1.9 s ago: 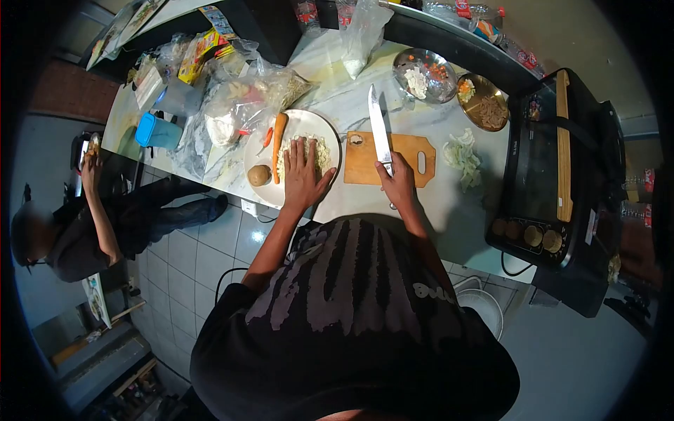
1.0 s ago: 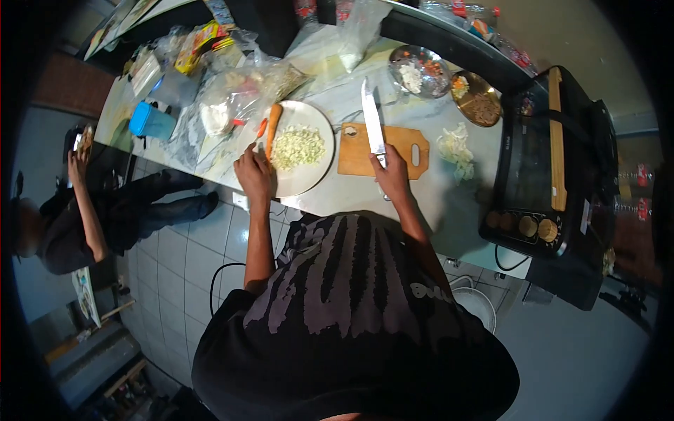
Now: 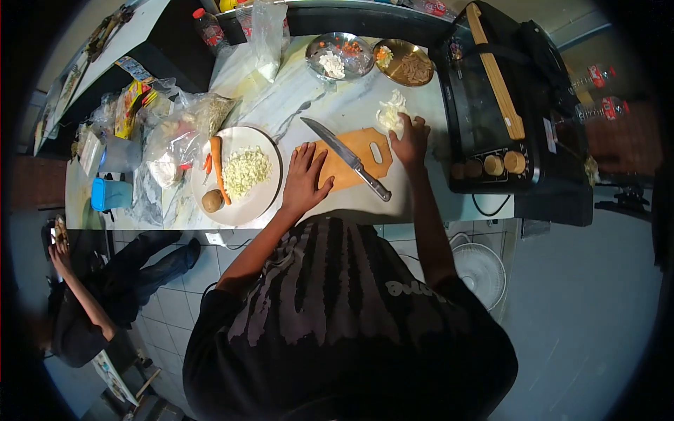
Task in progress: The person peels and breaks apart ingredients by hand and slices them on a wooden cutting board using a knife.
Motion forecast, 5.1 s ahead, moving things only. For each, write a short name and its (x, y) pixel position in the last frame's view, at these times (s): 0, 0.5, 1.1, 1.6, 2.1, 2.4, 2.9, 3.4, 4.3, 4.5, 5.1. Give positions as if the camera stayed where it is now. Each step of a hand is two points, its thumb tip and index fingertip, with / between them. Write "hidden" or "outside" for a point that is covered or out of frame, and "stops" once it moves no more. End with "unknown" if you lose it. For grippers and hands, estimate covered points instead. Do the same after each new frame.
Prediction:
handful of pale cabbage pieces: hidden (437, 128) (440, 126) (444, 121) (424, 207) (414, 228) (382, 282) (430, 261) (363, 229) (345, 229) (325, 191)
left hand: (332, 175)/(325, 148) (332, 174)/(324, 149) (333, 172)/(327, 148) (328, 170)/(316, 149) (348, 216)/(328, 223) (357, 266)/(329, 266) (329, 256)/(303, 258) (372, 244)/(345, 254) (318, 213)/(292, 234) (294, 209)/(276, 229) (320, 193)/(323, 179)
right hand: (397, 125)/(402, 111) (427, 124)/(433, 118) (439, 125)/(439, 115) (443, 119)/(446, 110) (426, 198)/(422, 201) (366, 272)/(365, 277) (406, 288)/(371, 278) (468, 267)/(407, 253) (379, 212)/(351, 219) (350, 209)/(334, 215) (328, 184)/(335, 171)

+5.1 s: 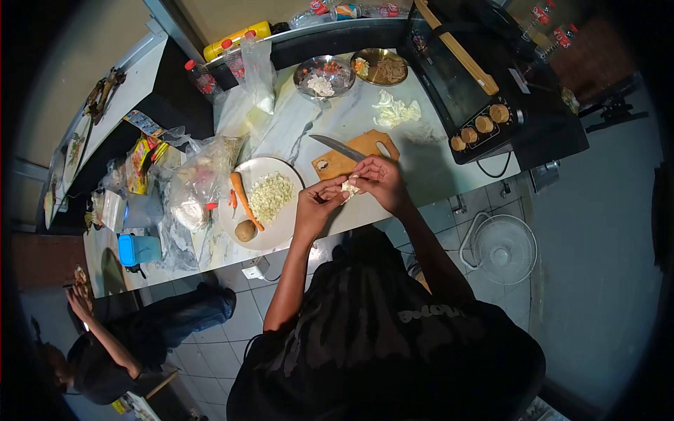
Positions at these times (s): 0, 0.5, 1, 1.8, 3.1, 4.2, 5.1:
handful of pale cabbage pieces: (351, 187) (352, 145) (340, 126) (341, 107) (333, 132) (333, 140) (333, 154)
left hand: (346, 190)/(345, 178) (343, 142)/(336, 141) (338, 137)/(336, 123) (335, 114)/(329, 105) (334, 133)/(325, 132) (327, 144)/(327, 138) (324, 157)/(325, 154)
right hand: (352, 180)/(354, 168) (355, 148)/(353, 132) (346, 120)/(343, 114) (351, 111)/(353, 104) (337, 133)/(336, 123) (329, 138)/(327, 134) (340, 146)/(333, 137)

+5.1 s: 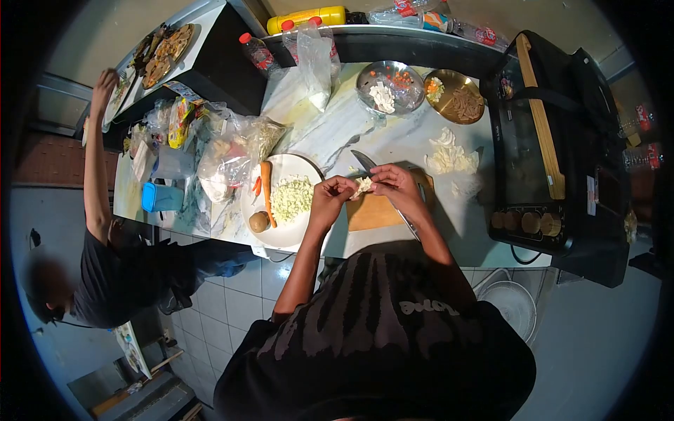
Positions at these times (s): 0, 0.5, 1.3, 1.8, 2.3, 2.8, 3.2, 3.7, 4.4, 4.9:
large kitchen knife: (377, 177) (390, 189) (389, 184) (390, 198) (400, 199) (398, 218) (397, 219) (400, 208) (391, 181) (391, 181)
handful of pale cabbage pieces: (363, 186) (360, 195) (366, 203) (361, 194) (377, 205) (378, 205) (376, 206) (373, 198) (369, 187) (365, 185)
left hand: (353, 186)/(355, 184) (362, 193)/(360, 189) (369, 206)/(362, 198) (356, 188)/(354, 185) (372, 200)/(373, 191) (381, 211)/(377, 203) (377, 209)/(375, 195) (367, 193)/(366, 193) (363, 188)/(361, 184) (363, 190)/(364, 186)
right hand: (373, 182)/(370, 168) (401, 209)/(411, 191) (399, 200)/(400, 187) (399, 218)/(396, 195) (407, 220)/(404, 196) (405, 242)/(402, 217) (402, 245)/(400, 220) (408, 232)/(409, 205) (368, 190)/(369, 182) (368, 182)/(367, 176)

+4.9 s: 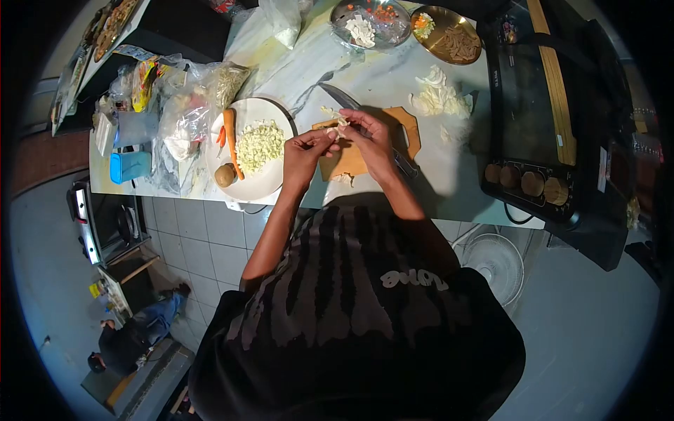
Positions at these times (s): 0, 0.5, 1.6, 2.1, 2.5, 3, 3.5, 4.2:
large kitchen knife: (366, 122) (366, 122) (366, 122) (367, 120) (372, 121) (401, 122) (382, 175) (356, 185)
handful of pale cabbage pieces: (338, 127) (324, 141) (350, 161) (363, 143) stops
left hand: (335, 133)/(336, 127) (318, 136)/(318, 141) (340, 164)/(336, 161) (328, 112)/(328, 102) (314, 101)/(317, 102) (357, 152)/(357, 142) (354, 160)/(354, 151) (347, 160)/(349, 156)
right hand: (341, 123)/(340, 116) (349, 133)/(350, 123) (350, 155)/(349, 152) (373, 140)/(372, 121) (377, 135)/(379, 114) (398, 137)/(397, 130) (394, 204)/(391, 181) (361, 221)/(367, 194)

